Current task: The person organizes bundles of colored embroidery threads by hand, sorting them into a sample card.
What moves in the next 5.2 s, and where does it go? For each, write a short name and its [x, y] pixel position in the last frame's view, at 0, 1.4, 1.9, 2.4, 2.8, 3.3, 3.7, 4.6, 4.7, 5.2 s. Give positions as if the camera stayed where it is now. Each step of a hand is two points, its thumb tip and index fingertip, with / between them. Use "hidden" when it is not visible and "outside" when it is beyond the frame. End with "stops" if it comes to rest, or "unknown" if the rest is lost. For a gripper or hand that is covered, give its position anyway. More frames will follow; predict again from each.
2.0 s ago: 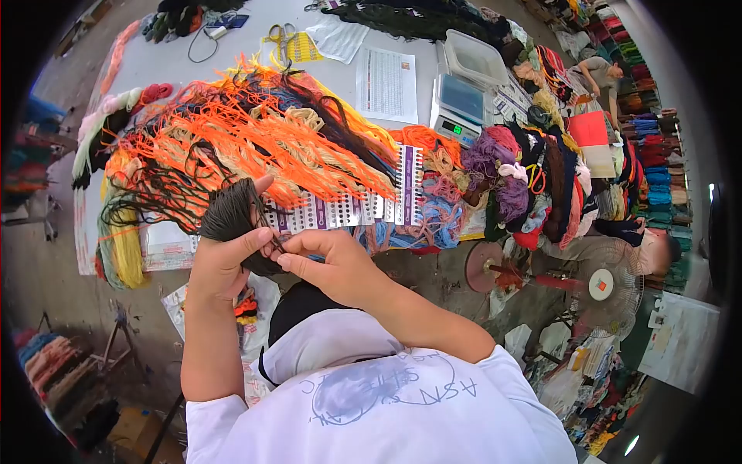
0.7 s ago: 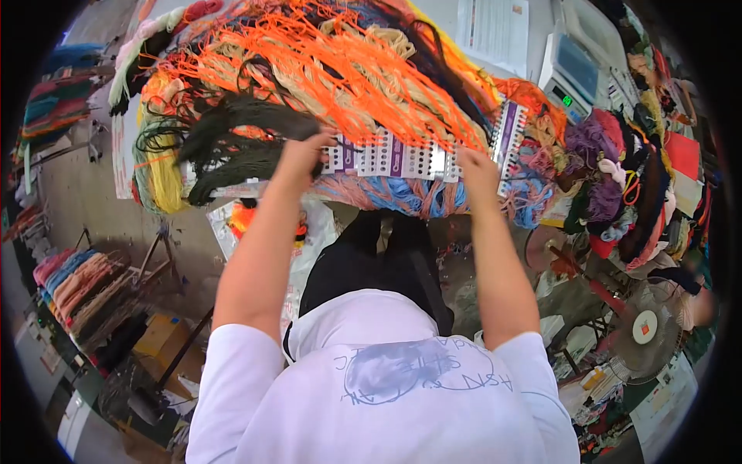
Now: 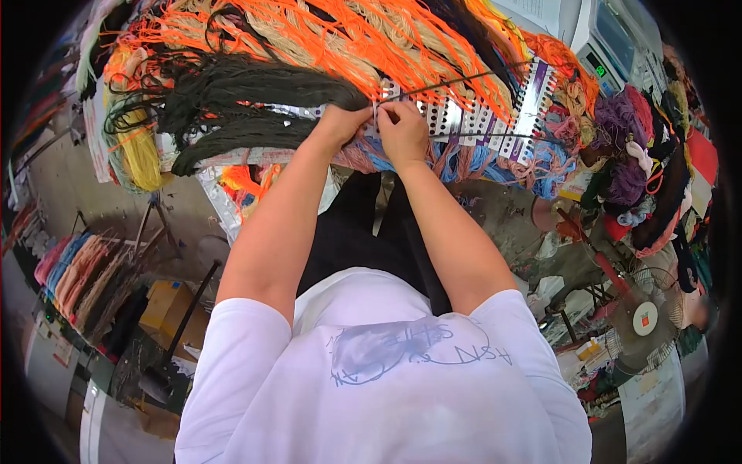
dark green thread bundle: [261, 90] [168, 99] [184, 308] [173, 390] [175, 384] [176, 392] [165, 391] [124, 128] [136, 121] [274, 77]
dark green thread strand: [435, 86] [310, 101] hidden hidden hidden hidden hidden hidden hidden hidden
dark green thread strand: hidden hidden hidden [290, 422] [298, 425] [321, 428] [319, 431] [627, 268] [635, 263] [466, 100]
left hand: [374, 108]/[372, 113] [153, 59]/[153, 55] [180, 309]/[269, 292] [239, 442]/[258, 390] [267, 450]/[259, 371] [288, 456]/[276, 399] [281, 463]/[275, 400] [43, 133]/[42, 138] [59, 102]/[59, 101] [375, 111]/[377, 108]
right hand: [383, 111]/[384, 110] [388, 111]/[392, 103] [323, 329]/[318, 313] [347, 432]/[327, 413] [357, 443]/[332, 423] [332, 432]/[332, 403] [338, 428]/[339, 410] [650, 274]/[651, 277] [654, 268]/[655, 259] [401, 105]/[402, 107]

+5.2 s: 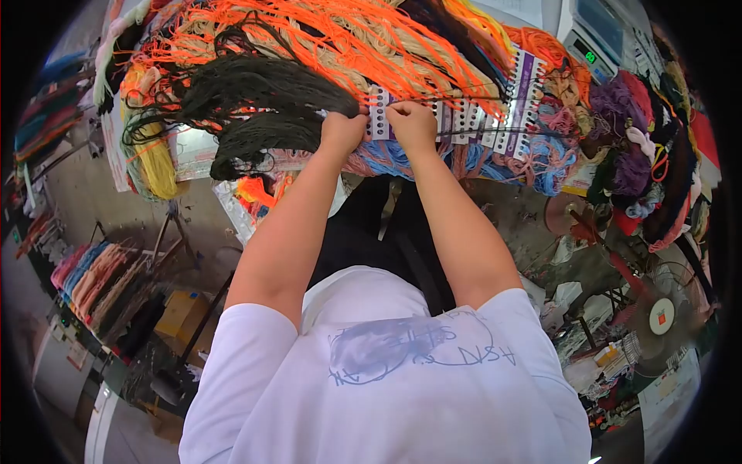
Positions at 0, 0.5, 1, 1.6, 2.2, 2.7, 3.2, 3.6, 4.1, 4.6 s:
dark green thread bundle: [272, 90] [279, 94] [268, 89] [203, 92] [178, 262] [178, 395] [199, 435] [208, 425] [169, 129] [262, 72]
dark green thread strand: [452, 99] [436, 100] [442, 90] [331, 99] hidden hidden hidden hidden hidden hidden
dark green thread strand: hidden hidden hidden hidden hidden [311, 428] [359, 462] [360, 445] [608, 174] [538, 142]
left hand: [367, 117]/[370, 114] [378, 115]/[376, 118] [299, 104]/[304, 101] [166, 72]/[166, 67] [176, 254]/[242, 229] outside/[292, 395] outside/[316, 413] outside/[376, 399] [70, 162]/[67, 176] [350, 82]/[350, 76]
right hand: [390, 109]/[391, 111] [386, 119]/[385, 116] [402, 112]/[403, 106] [398, 112]/[401, 106] [288, 291]/[290, 251] [361, 433]/[333, 411] [402, 457]/[372, 443] [390, 443]/[370, 425] [653, 250]/[652, 260] [538, 148]/[534, 140]

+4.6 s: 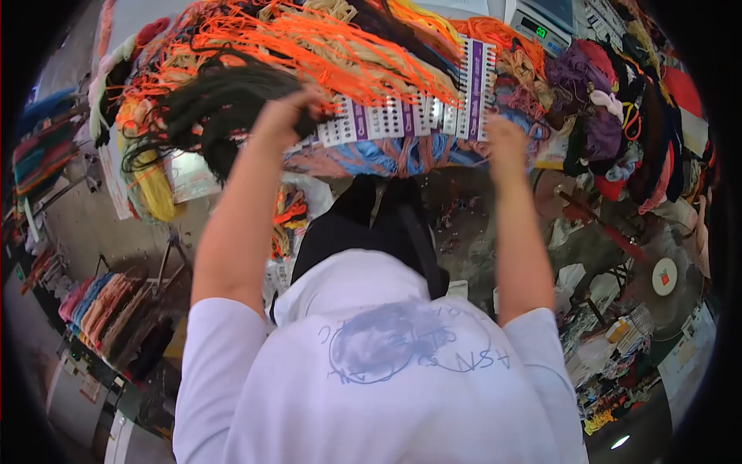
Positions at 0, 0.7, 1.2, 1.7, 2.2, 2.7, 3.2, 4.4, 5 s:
dark green thread bundle: [238, 95] [271, 97] [239, 114] [176, 145] [200, 116] [271, 104] [289, 106] [287, 109] [298, 101]
dark green thread strand: [493, 118] [400, 114] [434, 176] [550, 156] [604, 159] [502, 114] [480, 98] [432, 100] [434, 95]
left hand: [311, 95]/[311, 89] [367, 111]/[376, 98] [265, 141]/[281, 138] [73, 122]/[78, 140] [98, 116]/[101, 102] [338, 99]/[338, 97] [374, 116]/[370, 121] [349, 105]/[352, 105] [367, 112]/[367, 100]
right hand: [493, 124]/[489, 118] [384, 123]/[384, 129] [487, 199]/[480, 194] [651, 229]/[635, 231] [663, 194]/[660, 191] [516, 123]/[511, 119] [474, 131]/[474, 134] [384, 116]/[386, 107] [385, 117]/[386, 106]

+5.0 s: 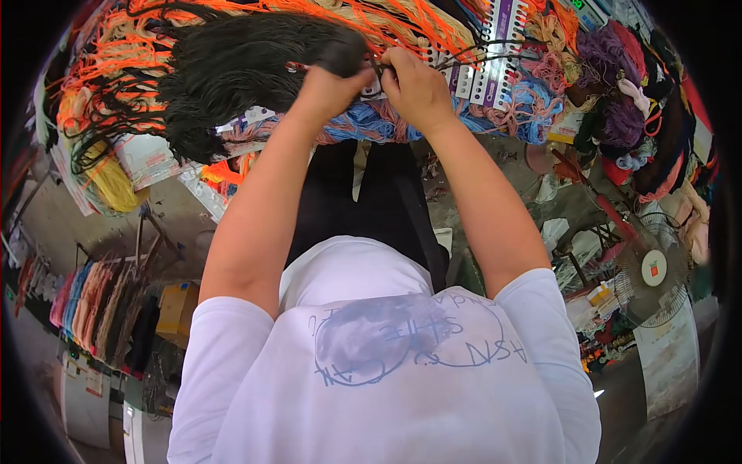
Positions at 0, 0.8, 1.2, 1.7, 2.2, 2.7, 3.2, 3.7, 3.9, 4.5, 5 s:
dark green thread bundle: [267, 58] [91, 233] [91, 419] [108, 432] [118, 461] [115, 444] [111, 447] [100, 423] [91, 406] [118, 210] [120, 106]
dark green thread strand: hidden hidden hidden hidden outside [195, 455] [190, 463] [154, 423] [146, 426] [315, 255] [615, 210]
left hand: [364, 70]/[364, 54] [87, 217]/[187, 149] [91, 430]/[144, 459] [96, 461]/[126, 454] unknown
right hand: [388, 76]/[390, 63] [232, 293]/[230, 214] [239, 392]/[227, 358] [211, 348]/[190, 326] [234, 443]/[201, 405] [207, 430]/[197, 394] [194, 435]/[171, 394] [185, 391]/[164, 371] [184, 408]/[173, 398] [448, 285]/[411, 257] [655, 231]/[656, 225]

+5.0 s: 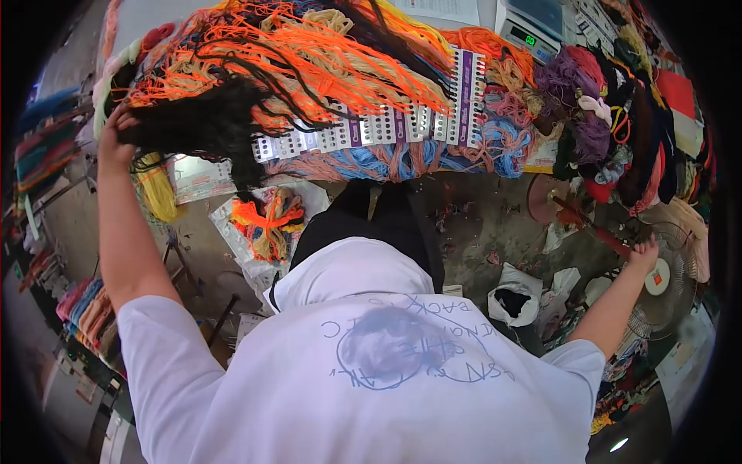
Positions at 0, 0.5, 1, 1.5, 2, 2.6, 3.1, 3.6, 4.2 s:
dark green thread bundle: [191, 122] [283, 90] [289, 91] [293, 91] [291, 94] [303, 92] [230, 106] [262, 118] [205, 158]
dark green thread strand: [603, 226] [421, 106] [438, 100] [422, 102] [429, 105] [437, 108] [343, 112] hidden hidden
left hand: [125, 107]/[125, 109] [368, 125]/[361, 125] [378, 125]/[372, 128] [374, 124]/[372, 125] [348, 113]/[351, 115] [379, 126]/[375, 121] [187, 90]/[187, 94] [280, 126]/[302, 125] [216, 153]/[255, 126]
right hand: [645, 233]/[645, 226] [390, 119]/[389, 119] [385, 120]/[385, 121] [382, 121]/[384, 123] [393, 126]/[392, 113] [392, 124]/[393, 116] [395, 118]/[396, 114] [298, 159]/[299, 145] [267, 173]/[270, 175]

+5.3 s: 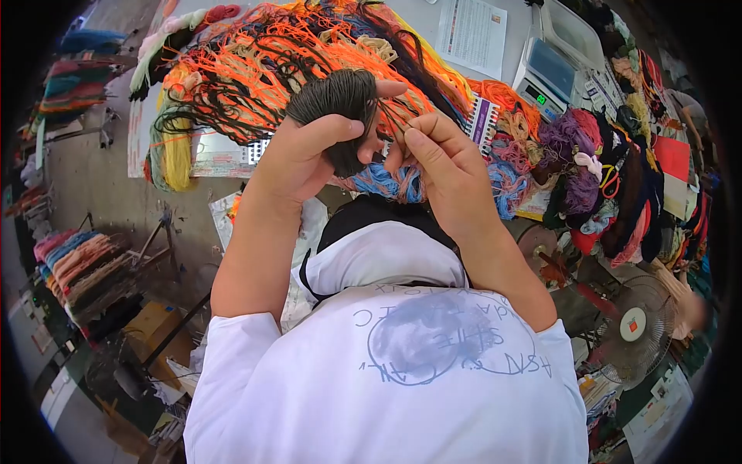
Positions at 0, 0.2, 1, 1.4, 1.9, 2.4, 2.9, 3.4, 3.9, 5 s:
dark green thread bundle: [336, 102] [350, 101] [376, 103] [387, 94] [299, 100] [346, 92] [344, 105] [346, 103] [347, 101] [381, 93]
dark green thread strand: [394, 119] [405, 126] [428, 124] [439, 114] [522, 191] [486, 150] [445, 130] [421, 141] [407, 142] hidden
left hand: [356, 130]/[393, 92] [376, 126]/[405, 90] [411, 125]/[426, 92] [430, 121]/[433, 78] [239, 77]/[230, 83] [394, 130]/[393, 129] [407, 148]/[406, 151] [362, 121]/[370, 124] [389, 136]/[389, 129] [398, 101]/[414, 98]
right hand: [414, 133]/[402, 140] [426, 140]/[412, 145] [416, 144]/[418, 148] [436, 132]/[433, 139] [581, 191]/[578, 192] [486, 154]/[483, 150] [413, 147]/[414, 147] [420, 149]/[419, 142] [420, 150]/[421, 142] [421, 130]/[408, 132]

